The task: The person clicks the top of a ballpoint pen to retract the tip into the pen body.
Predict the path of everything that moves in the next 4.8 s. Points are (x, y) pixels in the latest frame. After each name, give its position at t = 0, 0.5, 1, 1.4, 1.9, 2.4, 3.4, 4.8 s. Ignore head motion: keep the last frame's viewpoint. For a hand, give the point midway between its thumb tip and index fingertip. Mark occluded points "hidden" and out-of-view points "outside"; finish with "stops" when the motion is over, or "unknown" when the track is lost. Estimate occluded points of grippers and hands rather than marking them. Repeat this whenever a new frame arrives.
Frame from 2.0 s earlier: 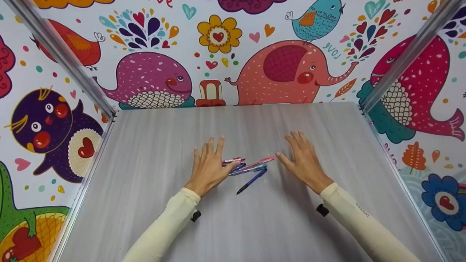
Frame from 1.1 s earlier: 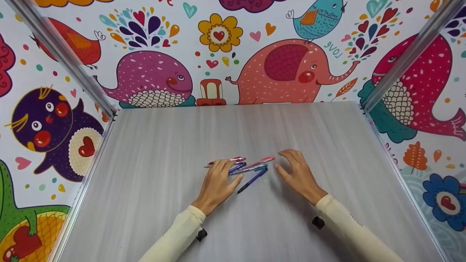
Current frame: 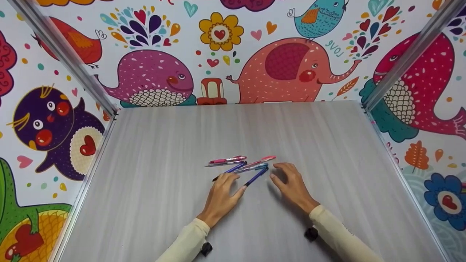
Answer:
dark blue ballpoint pen: (253, 180) (253, 180) (253, 180) (253, 180) (253, 180) (251, 179) (261, 176) (264, 178)
left hand: (242, 186) (244, 186) (245, 190) (246, 190) (246, 190) (246, 189) (261, 192) (264, 192)
right hand: (272, 174) (268, 175) (264, 175) (263, 175) (263, 175) (261, 173) (260, 167) (263, 167)

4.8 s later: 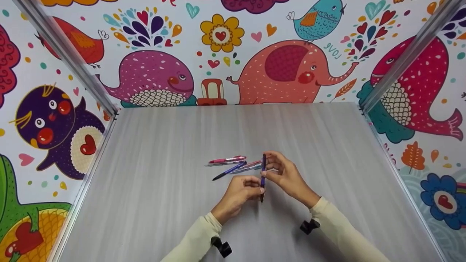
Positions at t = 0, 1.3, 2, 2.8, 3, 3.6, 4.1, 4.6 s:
dark blue ballpoint pen: (264, 177) (262, 170) (261, 178) (261, 182) (262, 182) (267, 185) (273, 183) (281, 181)
left hand: (264, 191) (251, 181) (249, 185) (249, 188) (250, 189) (255, 190) (261, 188) (268, 187)
right hand: (262, 166) (274, 168) (273, 181) (274, 186) (275, 187) (280, 189) (285, 187) (292, 184)

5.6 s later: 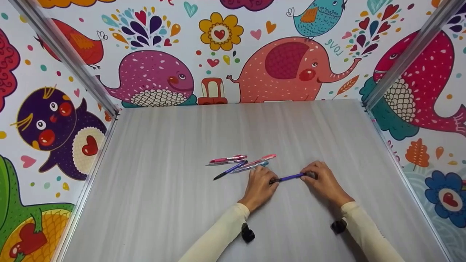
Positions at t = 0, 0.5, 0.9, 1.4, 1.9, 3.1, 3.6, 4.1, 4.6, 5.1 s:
dark blue ballpoint pen: (289, 178) (287, 178) (274, 184) stops
clear pen with light blue top: (249, 168) (249, 168) (249, 168) (249, 168) (249, 168) (250, 167) (251, 166) (255, 170) (261, 171) (263, 172)
left hand: (278, 184) (274, 182) (264, 184) (245, 182) (239, 176) (239, 174) (241, 175) (249, 182) (258, 187) (261, 192)
right hand: (301, 179) (300, 179) (293, 178) (281, 175) (273, 172) (265, 168) (267, 163) (271, 160) (268, 160) (264, 161)

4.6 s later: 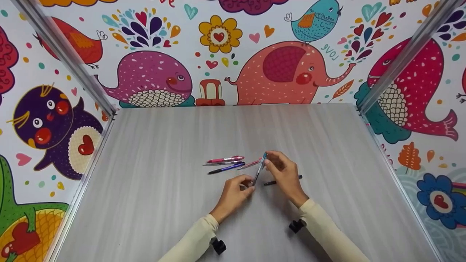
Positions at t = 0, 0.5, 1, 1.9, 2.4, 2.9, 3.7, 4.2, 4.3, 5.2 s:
clear pen with light blue top: (258, 171) (260, 173) (260, 176) (260, 177) (260, 176) (260, 176) (261, 175) (259, 176) (259, 176) (253, 181)
left hand: (254, 188) (258, 193) (260, 195) (260, 194) (260, 195) (260, 195) (257, 191) (252, 191) (251, 191) (241, 189)
right hand: (265, 161) (261, 162) (258, 167) (258, 169) (258, 170) (258, 169) (267, 165) (269, 168) (269, 169) (269, 181)

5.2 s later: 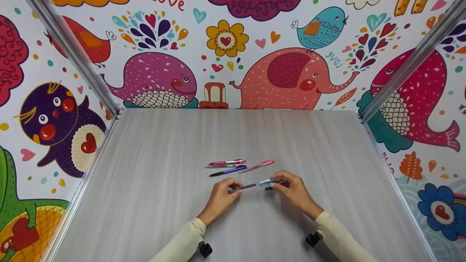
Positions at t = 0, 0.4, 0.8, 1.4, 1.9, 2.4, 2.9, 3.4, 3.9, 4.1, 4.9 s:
clear pen with light blue top: (255, 185) (248, 187) (244, 190) (240, 193) (238, 192) (245, 193) stops
left hand: (243, 193) (235, 192) (231, 195) (227, 195) (225, 194) (229, 189) (243, 180) (250, 173) stops
right hand: (270, 186) (264, 192) (259, 195) (256, 198) (254, 200) (258, 192) (273, 175) (278, 167) (276, 167) (275, 167) (272, 168)

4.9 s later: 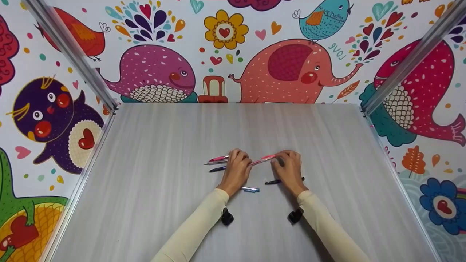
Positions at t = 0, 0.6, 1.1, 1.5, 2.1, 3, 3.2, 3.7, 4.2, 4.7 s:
pink ballpoint pen: (260, 161) (262, 160) (265, 158) (266, 161) (265, 167) (264, 172) stops
left hand: (253, 167) (255, 168) (260, 173) (263, 179) (266, 185) (266, 188) (266, 188) (266, 189) (262, 187) (256, 184)
right hand: (273, 163) (274, 157) (272, 155) (269, 157) (265, 161) (262, 167) (262, 167) (264, 169) (270, 165) (269, 174)

